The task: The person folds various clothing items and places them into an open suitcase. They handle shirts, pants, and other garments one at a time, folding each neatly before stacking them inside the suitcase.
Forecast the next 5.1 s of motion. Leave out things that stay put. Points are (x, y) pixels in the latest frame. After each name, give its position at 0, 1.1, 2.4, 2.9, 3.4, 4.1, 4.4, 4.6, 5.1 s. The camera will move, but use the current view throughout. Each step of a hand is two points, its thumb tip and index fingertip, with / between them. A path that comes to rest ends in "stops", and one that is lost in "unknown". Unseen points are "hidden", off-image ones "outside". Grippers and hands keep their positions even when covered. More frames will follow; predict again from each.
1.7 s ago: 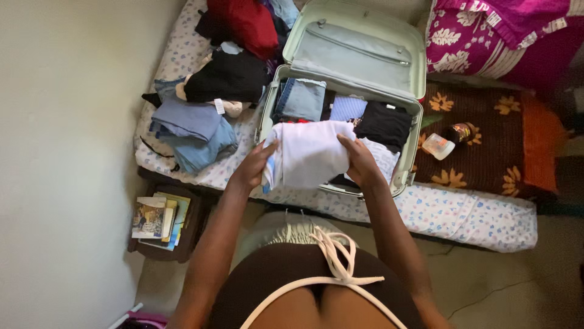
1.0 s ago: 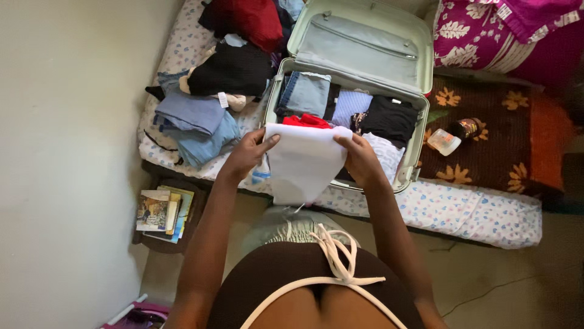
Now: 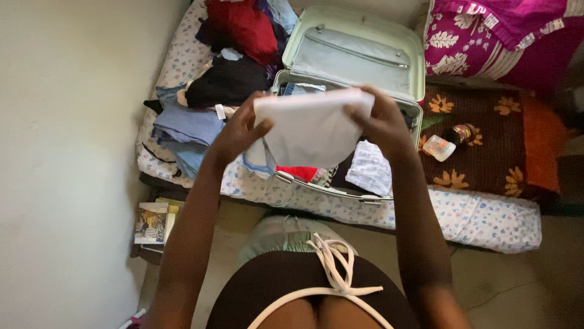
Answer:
white garment with blue trim: (308, 128) (302, 160) (307, 181) (325, 164) (312, 126) (306, 97) stops
left hand: (269, 125)/(272, 111) (283, 139)/(281, 132) (302, 175)/(311, 165) (284, 143)/(281, 137) (279, 159)/(279, 159) (284, 159)/(284, 158) (291, 146)/(288, 144) (280, 134)/(277, 128) (258, 123)/(260, 116)
right hand: (351, 116)/(349, 105) (326, 160)/(330, 131) (317, 182)/(313, 136) (330, 161)/(331, 159) (321, 122)/(320, 122) (319, 134)/(319, 137) (301, 129)/(305, 128) (295, 120)/(298, 115) (298, 124)/(301, 121)

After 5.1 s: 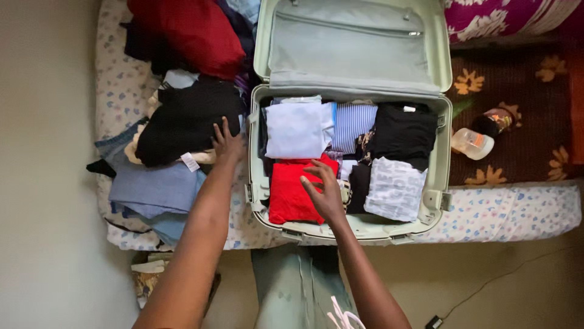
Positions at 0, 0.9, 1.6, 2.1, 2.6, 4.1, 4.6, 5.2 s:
black ribbed top: (189, 121) outside (364, 327) outside (421, 299) outside outside outside
left hand: (241, 144)/(241, 132) (302, 274)/(301, 228) (308, 239)/(308, 217) (355, 272)/(349, 246) (270, 193)/(272, 184) (317, 294)/(304, 281) outside outside
right hand: (302, 179)/(306, 170) (322, 264)/(348, 217) (400, 237)/(390, 234) (402, 287)/(394, 278) (563, 296)/(556, 285) outside/(472, 312) (489, 301)/(491, 291) outside

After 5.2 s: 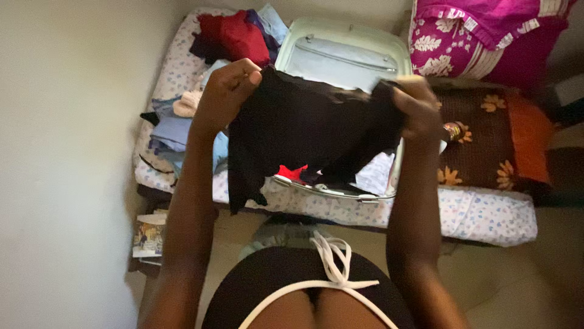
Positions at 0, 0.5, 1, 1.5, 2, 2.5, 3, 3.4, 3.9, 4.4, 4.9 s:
black ribbed top: (306, 123) (291, 88) (306, 130) (297, 136) (304, 132) (311, 119) (290, 152) (291, 142) (299, 127) (303, 129) (290, 105)
left hand: (257, 66)/(252, 75) (289, 94)/(289, 98) (254, 97)/(255, 105) (270, 109)/(277, 110) (287, 113)/(273, 92) (298, 104)/(291, 88) (294, 120)/(284, 127) (278, 130)/(271, 138) (272, 106)/(295, 115) (282, 111)/(296, 104) (281, 139)/(269, 103)
right hand: (395, 95)/(383, 92) (297, 99)/(293, 101) (366, 97)/(352, 101) (308, 106)/(299, 105) (305, 102)/(298, 106) (339, 64)/(319, 56) (321, 100)/(309, 87) (336, 124)/(329, 117) (321, 81)/(322, 73) (319, 109)/(310, 88) (331, 108)/(317, 102)

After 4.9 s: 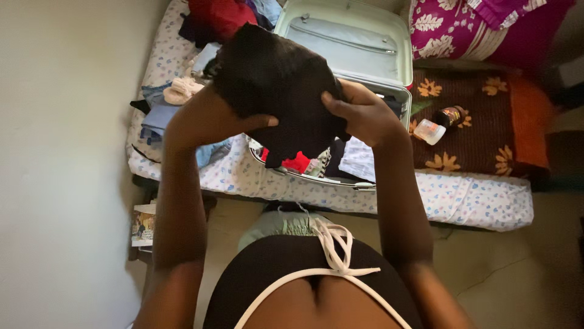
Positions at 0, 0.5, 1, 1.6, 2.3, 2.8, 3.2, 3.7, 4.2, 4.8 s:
black ribbed top: (282, 93) (311, 135) (294, 148) (297, 154) (315, 137) (284, 121) (303, 119) (298, 123) (320, 114) (300, 96)
left hand: (274, 129)/(261, 92) (279, 124)/(302, 127) (292, 147)/(295, 129) (288, 145)/(297, 120) (310, 130)/(324, 121) (286, 123)/(301, 114) (299, 131)/(312, 121) (292, 142)/(290, 130) (290, 162)/(287, 152) (288, 157)/(286, 150)
right hand: (325, 96)/(310, 90) (339, 83)/(322, 91) (318, 136)/(315, 125) (317, 140)/(317, 120) (327, 77)/(324, 71) (339, 127)/(332, 125) (333, 121)/(304, 115) (330, 114)/(315, 116) (332, 105)/(325, 104) (328, 94)/(325, 97)

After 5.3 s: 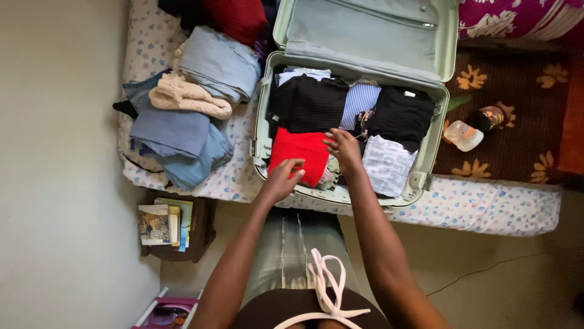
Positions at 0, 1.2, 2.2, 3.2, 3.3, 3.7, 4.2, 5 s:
black ribbed top: (310, 104) (339, 143) (347, 165) (355, 213) (351, 218) (332, 184) (338, 179) (334, 201)
left hand: (303, 170)/(301, 160) (297, 148)/(302, 149) (354, 168)/(374, 146) (336, 216)/(353, 205) (339, 210)/(355, 204) (307, 182)/(337, 179) (323, 206)/(322, 188) (313, 212)/(326, 188)
right hand: (336, 130)/(331, 130) (375, 172)/(369, 148) (362, 187)/(392, 145) (406, 196)/(404, 182) (412, 198)/(407, 182) (395, 150)/(385, 129) (366, 212)/(366, 197) (381, 138)/(376, 126)

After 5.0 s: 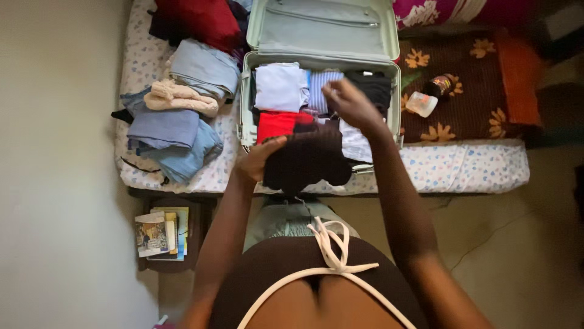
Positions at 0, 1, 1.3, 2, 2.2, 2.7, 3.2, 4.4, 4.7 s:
black ribbed top: (306, 159) (322, 126) (295, 136) (300, 147) (301, 154) (337, 121) (315, 94) stops
left hand: (284, 157)/(295, 142) (264, 131)/(268, 134) (282, 127)/(298, 123) (278, 134)/(293, 135) (282, 138)/(292, 138) (281, 150)/(283, 150) (294, 157)/(297, 157) (228, 118)/(233, 119) (210, 138)/(216, 139)
right hand: (325, 84)/(324, 86) (346, 120)/(325, 113) (317, 127)/(298, 123) (331, 122)/(310, 134) (333, 136)/(317, 136) (339, 112)/(339, 110) (354, 81)/(356, 79) (230, 87)/(230, 76) (228, 81)/(233, 72)

